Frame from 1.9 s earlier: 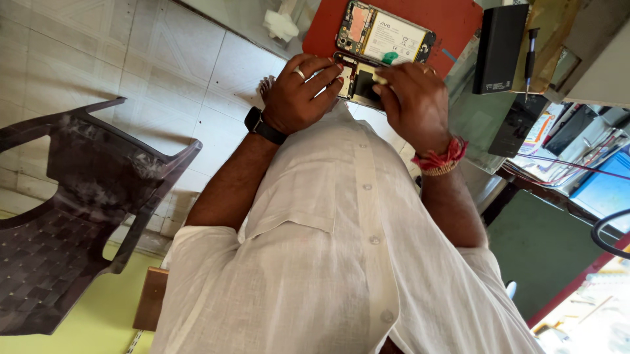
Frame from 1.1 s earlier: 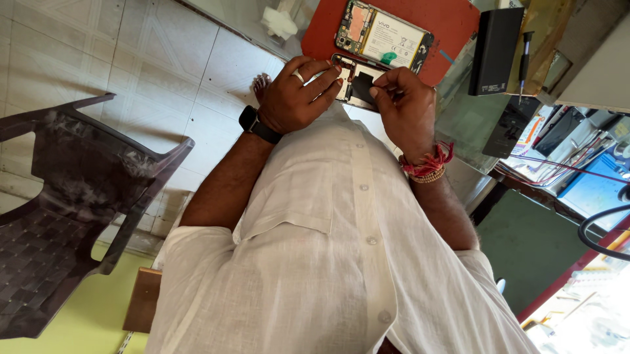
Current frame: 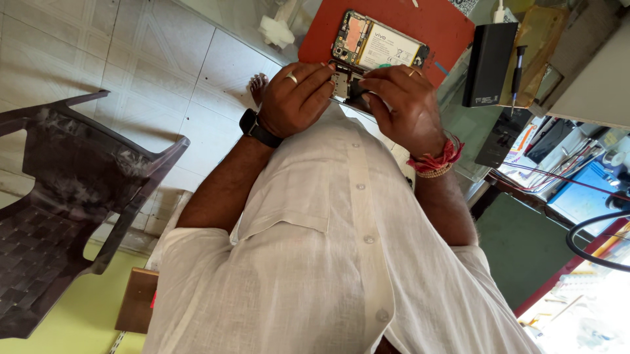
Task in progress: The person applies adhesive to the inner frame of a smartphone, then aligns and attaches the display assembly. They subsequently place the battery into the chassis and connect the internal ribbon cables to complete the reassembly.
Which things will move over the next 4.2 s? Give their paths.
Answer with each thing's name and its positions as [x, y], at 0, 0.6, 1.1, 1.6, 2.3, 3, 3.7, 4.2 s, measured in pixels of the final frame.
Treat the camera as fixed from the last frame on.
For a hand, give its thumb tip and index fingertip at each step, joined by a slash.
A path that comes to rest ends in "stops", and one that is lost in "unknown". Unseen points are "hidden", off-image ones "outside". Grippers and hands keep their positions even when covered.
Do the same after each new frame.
phone mid-frame housing with silver plate: [366, 88] [357, 84] [352, 82] [355, 82] [370, 68] [374, 49] [366, 39] [374, 43]
motherboard cover with black graphite flap: [348, 86] [340, 85] [340, 81] [341, 75] [348, 55] [341, 40] [335, 33] [340, 39]
left hand: [329, 88]/[329, 81] [326, 90]/[327, 82] [332, 93]/[326, 76] [332, 90]/[327, 76] [341, 58]/[338, 41] [344, 27]/[340, 21] [328, 4]/[342, 11] [324, 10]/[343, 8]
right hand: [368, 95]/[365, 84] [350, 99]/[351, 86] [357, 85]/[355, 85] [361, 76]/[359, 75] [382, 40]/[377, 31] [395, 45]/[395, 25] [365, 78]/[382, 6] [374, 81]/[396, 15]

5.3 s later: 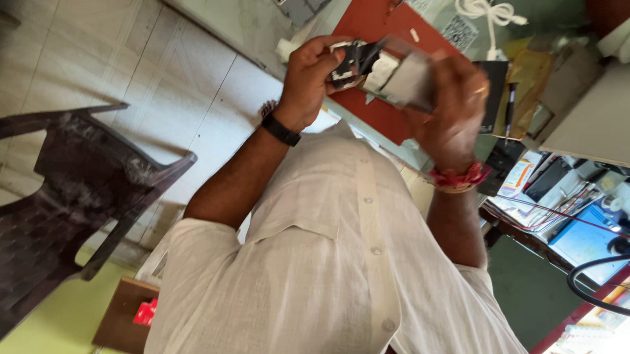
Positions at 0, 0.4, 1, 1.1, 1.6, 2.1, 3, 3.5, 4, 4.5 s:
phone mid-frame housing with silver plate: [406, 77] [457, 14] [462, 22] stops
motherboard cover with black graphite flap: [352, 63] [362, 80] [378, 95] [373, 96] [394, 37] [396, 38] [361, 58] [356, 64] stops
left hand: [339, 52]/[351, 41] [347, 75]/[355, 63] [361, 94]/[368, 81] [358, 95]/[361, 84] [350, 117]/[355, 106] [331, 104]/[331, 98] [346, 142]/[339, 141] [329, 120]/[325, 118] [330, 118]/[325, 119] [332, 117]/[335, 105]
right hand: [401, 105]/[435, 59] [441, 51]/[478, 21] [372, 102]/[376, 87] [375, 102]/[375, 93] [394, 32]/[400, 11] [403, 30]/[407, 15] [367, 47]/[372, 37] [362, 53]/[370, 42] stops

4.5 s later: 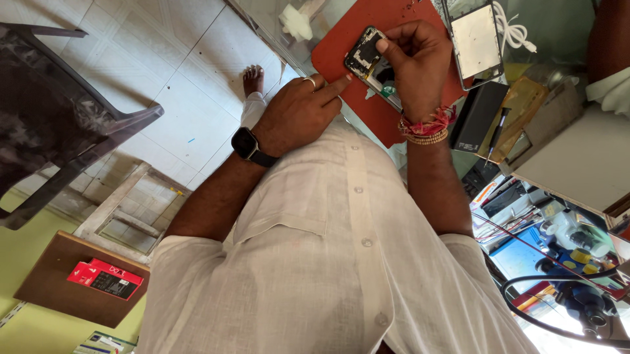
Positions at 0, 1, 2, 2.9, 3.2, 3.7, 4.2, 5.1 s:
motherboard cover with black graphite flap: [368, 55] [366, 54] [367, 49] [373, 48] [377, 51] [375, 52] [380, 59] [367, 98]
left hand: [332, 106]/[338, 93] [337, 101]/[349, 83] [350, 118]/[360, 69] [352, 113]/[365, 64] [349, 114]/[360, 71] [347, 110]/[366, 69] [352, 96]/[353, 59] [353, 92]/[356, 86]
right hand: [380, 42]/[388, 37] [373, 43]/[386, 39] [374, 42]/[386, 38] [379, 44]/[392, 37] [384, 42]/[397, 35] [382, 44]/[396, 36] [390, 48]/[401, 42] [365, 111]/[376, 117]

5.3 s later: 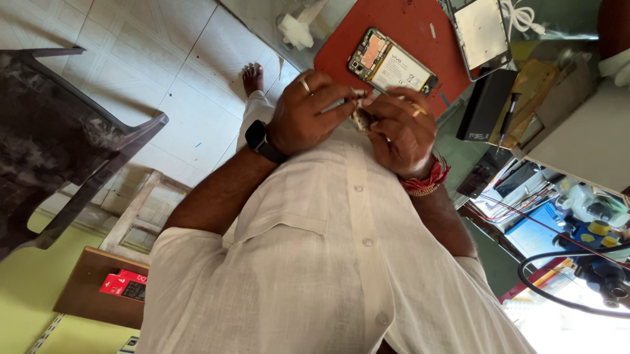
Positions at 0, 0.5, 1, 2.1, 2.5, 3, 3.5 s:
motherboard cover with black graphite flap: [361, 110] [387, 115] [358, 107] [360, 104] [358, 104] [360, 108] [353, 100]
left hand: [352, 107]/[352, 104] [356, 120]/[354, 95] [346, 110]/[340, 102] [340, 99]/[338, 96] [339, 98]/[337, 92] [341, 102]/[341, 97] [341, 106]/[333, 99]
right hand: [361, 118]/[377, 123] [382, 110]/[388, 97] [378, 43]/[371, 35] [364, 48]/[366, 43] [361, 55]/[369, 48] [401, 20]/[406, 13] [413, 5]/outside

